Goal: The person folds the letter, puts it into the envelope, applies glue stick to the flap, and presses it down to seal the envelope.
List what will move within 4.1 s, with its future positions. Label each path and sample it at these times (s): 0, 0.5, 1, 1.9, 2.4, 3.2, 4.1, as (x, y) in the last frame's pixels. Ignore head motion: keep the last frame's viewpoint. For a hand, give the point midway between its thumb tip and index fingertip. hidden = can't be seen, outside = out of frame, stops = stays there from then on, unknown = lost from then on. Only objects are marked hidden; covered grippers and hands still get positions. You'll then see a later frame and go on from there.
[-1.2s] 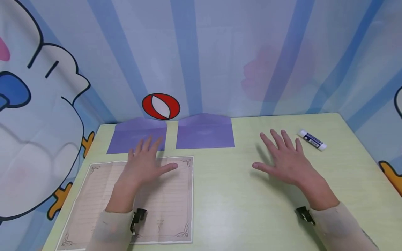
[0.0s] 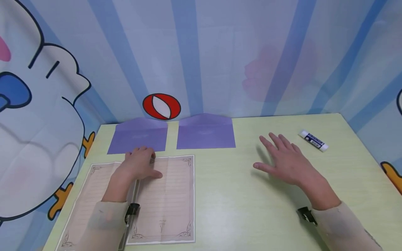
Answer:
beige lined letter paper: (165, 197) (166, 196) (169, 192) (200, 175) (215, 170) (223, 163) (227, 149)
left hand: (162, 164) (163, 164) (167, 155) (182, 142) (195, 137) (193, 129) (197, 135)

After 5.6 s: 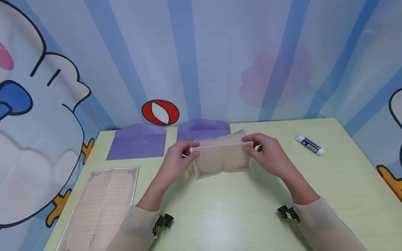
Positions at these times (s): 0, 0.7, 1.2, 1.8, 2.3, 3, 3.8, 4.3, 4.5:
beige lined letter paper: (222, 156) (222, 159) (226, 170) (226, 194) (225, 181) (222, 155) (223, 156) (223, 161) (222, 161)
left hand: (199, 147) (196, 149) (199, 154) (214, 168) (211, 163) (202, 152) (203, 149) stops
right hand: (240, 143) (242, 143) (241, 143) (229, 155) (237, 147) stops

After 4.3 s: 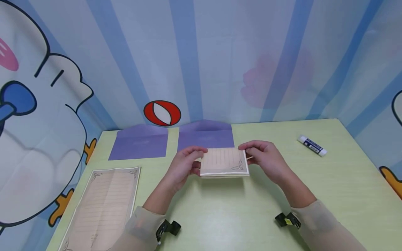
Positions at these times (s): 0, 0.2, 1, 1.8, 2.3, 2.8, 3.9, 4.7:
beige lined letter paper: (224, 162) (224, 161) (226, 167) (235, 179) (244, 170) (237, 178) (217, 145) (227, 146)
left hand: (204, 151) (205, 149) (211, 156) (224, 165) (224, 170) (224, 168) (199, 148) (210, 155)
right hand: (239, 147) (238, 146) (233, 154) (225, 160) (236, 150) (226, 160) (235, 143) (232, 148)

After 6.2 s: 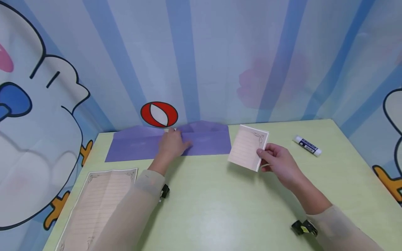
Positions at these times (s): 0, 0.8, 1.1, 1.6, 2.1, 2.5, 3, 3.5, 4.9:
beige lined letter paper: (248, 148) (247, 150) (247, 150) (246, 152) (246, 148) (242, 136) (237, 136) (230, 143) (230, 142)
purple envelope: (203, 139) (207, 153) (207, 152) (208, 152) (206, 148) (210, 146) (211, 149) (212, 154) (218, 148)
left hand: (187, 139) (187, 145) (186, 146) (186, 141) (186, 134) (186, 130) (187, 130) (190, 130) (202, 145)
right hand: (252, 148) (251, 150) (251, 151) (250, 151) (250, 148) (247, 139) (244, 138) (238, 142) (236, 142)

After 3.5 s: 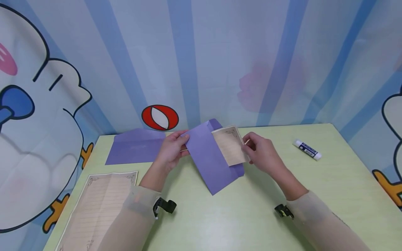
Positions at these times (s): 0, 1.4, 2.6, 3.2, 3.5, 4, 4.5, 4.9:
purple envelope: (213, 156) (219, 150) (220, 150) (222, 150) (222, 151) (223, 152) (215, 149) (209, 141)
left hand: (191, 133) (203, 148) (203, 147) (206, 147) (206, 147) (207, 148) (200, 147) (198, 147)
right hand: (238, 145) (236, 145) (232, 147) (229, 148) (228, 150) (228, 150) (235, 146) (241, 143)

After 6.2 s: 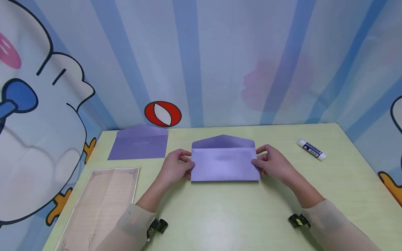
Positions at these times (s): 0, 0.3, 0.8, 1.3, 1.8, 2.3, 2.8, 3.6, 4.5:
white and navy glue stick: (312, 150) (312, 150) (312, 150) (312, 150) (312, 150) (312, 150) (310, 148) (287, 140) (227, 151)
left hand: (193, 157) (194, 162) (195, 165) (194, 164) (195, 156) (195, 148) (198, 146) (203, 144) (225, 153)
right hand: (249, 154) (249, 158) (249, 163) (251, 162) (277, 147) (299, 141) (302, 148) (275, 139) (224, 151)

